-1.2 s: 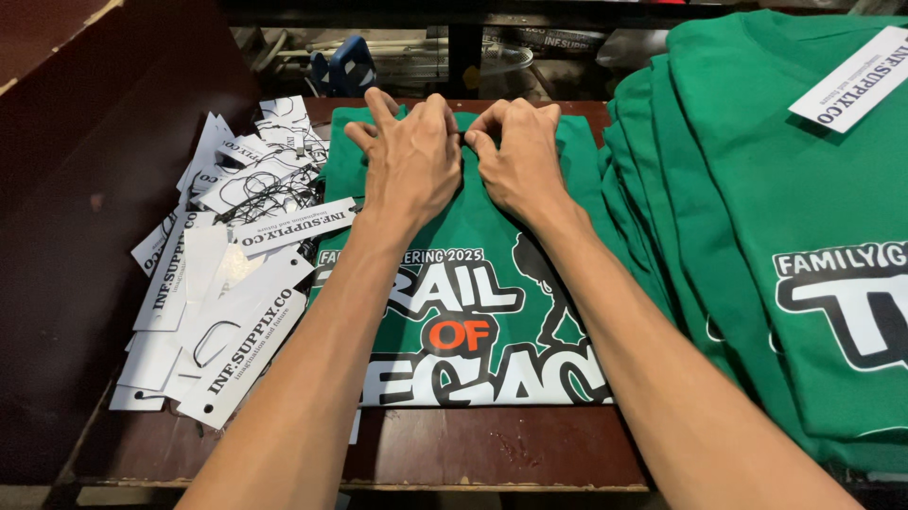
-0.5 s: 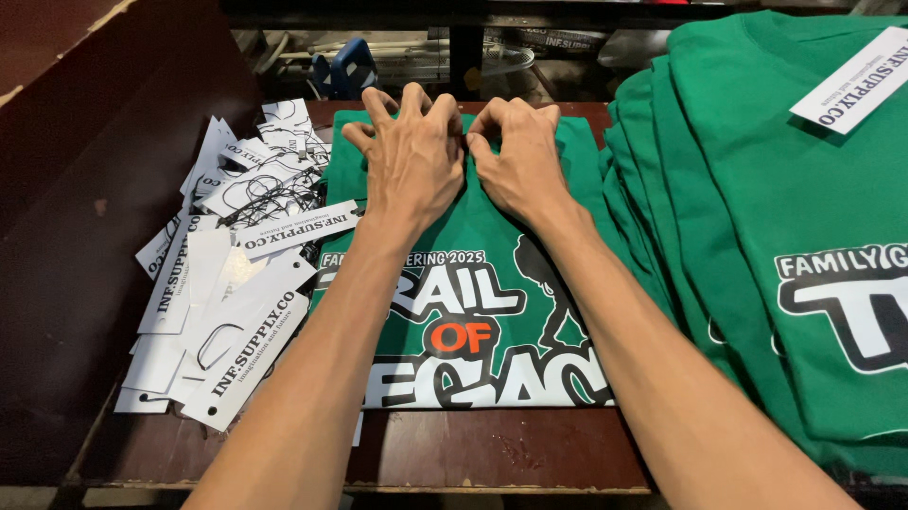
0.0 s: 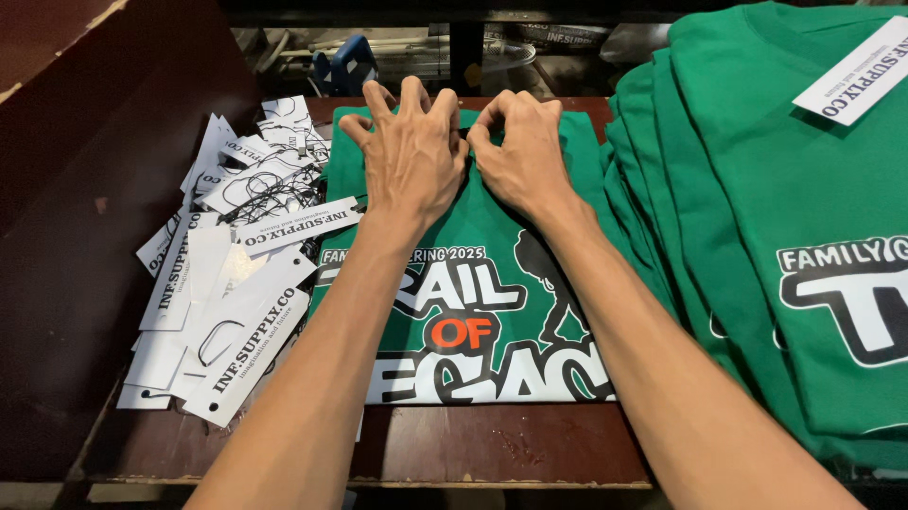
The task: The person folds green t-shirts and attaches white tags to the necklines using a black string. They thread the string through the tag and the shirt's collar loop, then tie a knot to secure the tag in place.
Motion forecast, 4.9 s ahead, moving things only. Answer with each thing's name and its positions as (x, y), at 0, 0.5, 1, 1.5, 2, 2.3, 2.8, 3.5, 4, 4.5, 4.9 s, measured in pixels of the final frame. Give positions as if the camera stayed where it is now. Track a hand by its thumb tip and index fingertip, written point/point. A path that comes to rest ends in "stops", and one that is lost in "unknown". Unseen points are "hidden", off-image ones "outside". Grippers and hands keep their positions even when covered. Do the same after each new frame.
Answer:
white paper hang tag: (298, 227) (298, 227) (298, 227) (298, 227) (322, 201) (345, 197) (380, 151) (413, 158) (413, 158) (413, 158) (401, 159)
thin black string: (464, 133) (465, 132) (463, 136) (473, 137) (489, 130) (505, 130) (529, 121) (514, 177) (514, 177) (514, 177) (493, 179)
left hand: (460, 132)/(447, 126) (445, 129)/(446, 133) (435, 132)/(441, 137) (444, 121)/(443, 138) (437, 132)/(444, 136) (432, 125)/(445, 133) (437, 131)/(445, 139) (377, 161)/(355, 140) (350, 200)/(333, 171) (342, 201)/(323, 161) (352, 206)/(312, 156)
right hand: (482, 127)/(483, 138) (476, 128)/(472, 137) (478, 123)/(478, 137) (500, 125)/(501, 137) (534, 117)/(527, 130) (555, 111)/(551, 126) (612, 74)/(619, 92) (592, 197)/(587, 181) (554, 229)/(545, 200) (529, 224)/(556, 200) (541, 173)/(586, 178)

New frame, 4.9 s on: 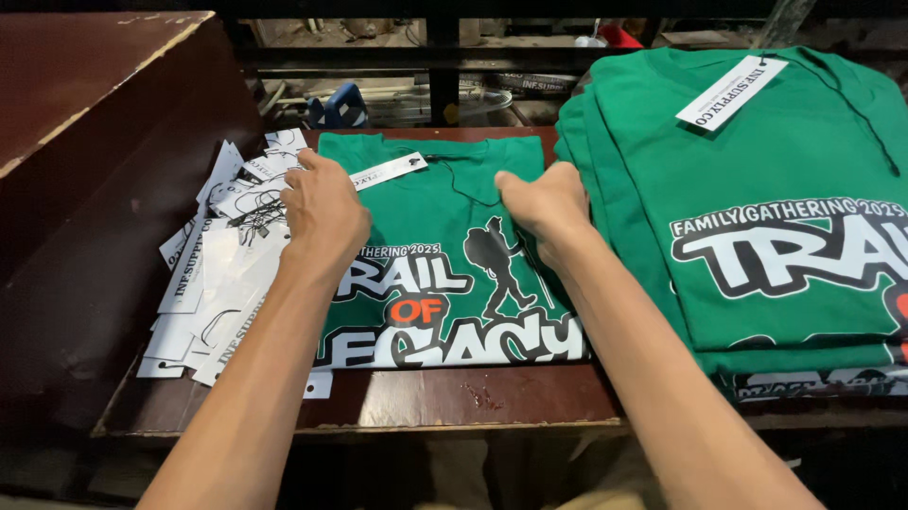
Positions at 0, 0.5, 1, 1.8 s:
folded green printed t-shirt: (433, 249) (438, 249) (454, 254) (499, 187)
white paper hang tag: (383, 171) (391, 167) (413, 174) (442, 92)
thin black string: (454, 177) (454, 177) (484, 186) (549, 87)
left hand: (343, 215)/(309, 172) (349, 212)/(316, 162) (353, 207)/(311, 186) (354, 119)/(359, 124)
right hand: (499, 181)/(539, 187) (505, 175)/(523, 152) (527, 166)/(540, 148) (614, 50)/(584, 39)

